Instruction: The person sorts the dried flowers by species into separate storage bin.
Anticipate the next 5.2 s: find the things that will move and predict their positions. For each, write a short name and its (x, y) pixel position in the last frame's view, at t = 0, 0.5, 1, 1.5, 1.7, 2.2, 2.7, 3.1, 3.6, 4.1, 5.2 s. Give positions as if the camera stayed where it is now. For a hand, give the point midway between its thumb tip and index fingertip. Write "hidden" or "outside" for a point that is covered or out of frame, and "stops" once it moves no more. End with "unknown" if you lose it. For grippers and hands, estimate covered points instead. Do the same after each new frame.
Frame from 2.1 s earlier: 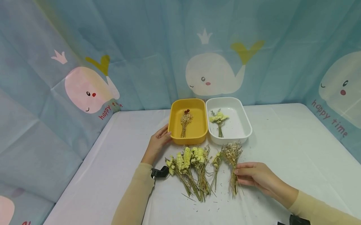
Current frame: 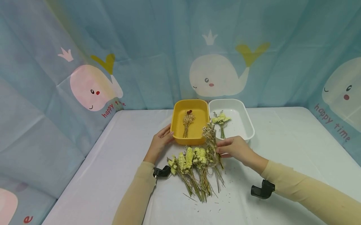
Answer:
beige dried flower bunch: (212, 139) (214, 132) (216, 140) (218, 138) (216, 139) (209, 142) (204, 144) (204, 145) (203, 142) (201, 139) (209, 122)
small yellow dried flower bunch: (213, 161) (215, 155) (210, 157) (212, 156) (213, 154) (208, 157) hidden hidden hidden (207, 158) (208, 153)
right hand: (213, 148) (215, 141) (217, 147) (217, 147) (215, 148) (209, 152) (203, 153) (202, 151) (202, 149) (201, 145) (208, 129)

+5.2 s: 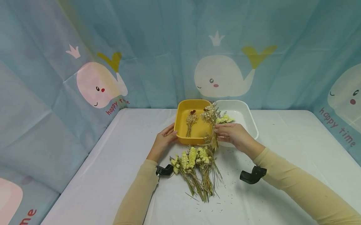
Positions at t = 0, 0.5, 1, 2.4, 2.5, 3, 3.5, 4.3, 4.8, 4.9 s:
beige dried flower bunch: (213, 122) (211, 116) (205, 110) (188, 118) (189, 119) (186, 121) stops
small yellow dried flower bunch: (213, 153) (223, 162) stops
right hand: (212, 129) (211, 121) (204, 116) (186, 122) (186, 123) (183, 125) (183, 127) (186, 124) (196, 123) (199, 124)

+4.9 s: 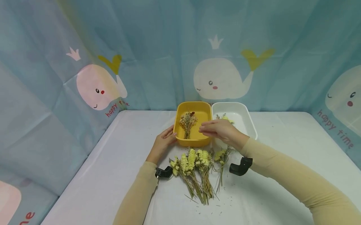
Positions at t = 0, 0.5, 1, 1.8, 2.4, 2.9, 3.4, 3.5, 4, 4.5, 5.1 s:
small yellow dried flower bunch: (222, 162) (222, 162) (222, 162) (222, 162) (222, 162) (222, 162) (222, 162) (223, 162) (223, 162) (227, 165) (232, 164)
right hand: (198, 126) (213, 137) (222, 147) (228, 160) (227, 166) (223, 167) (218, 169) (217, 169) (218, 169) (222, 172) (227, 172)

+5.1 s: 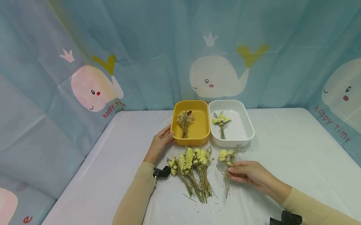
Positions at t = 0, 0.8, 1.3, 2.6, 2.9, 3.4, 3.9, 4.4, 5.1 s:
small yellow dried flower bunch: (228, 162) (233, 136) (232, 123) (226, 121) stops
right hand: (225, 171) (231, 143) (229, 129) (224, 126) (223, 127) (226, 124) (221, 132) (215, 153) (205, 169)

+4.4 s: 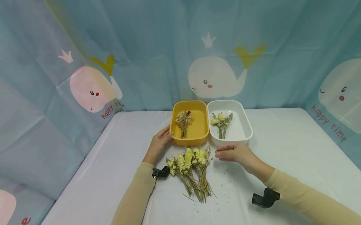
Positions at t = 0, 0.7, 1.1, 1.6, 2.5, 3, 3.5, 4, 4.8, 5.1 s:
full yellow dried flower bunch: (200, 163) (200, 163) (200, 163) (200, 163) (199, 162) (202, 163) (208, 162) (211, 161) (215, 157) (217, 146)
right hand: (214, 153) (204, 169) (202, 173) (199, 174) (197, 172) (200, 174) (207, 172) (209, 171) (214, 167) (216, 155)

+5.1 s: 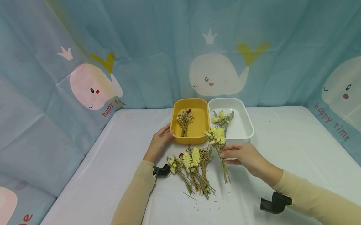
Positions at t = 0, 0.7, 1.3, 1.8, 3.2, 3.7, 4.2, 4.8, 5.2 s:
full yellow dried flower bunch: (218, 144) (223, 125) (226, 115) (225, 112) (220, 119) (216, 119) stops
right hand: (217, 154) (222, 133) (224, 122) (223, 116) (217, 123) (221, 119) (219, 133) (207, 157) (202, 163)

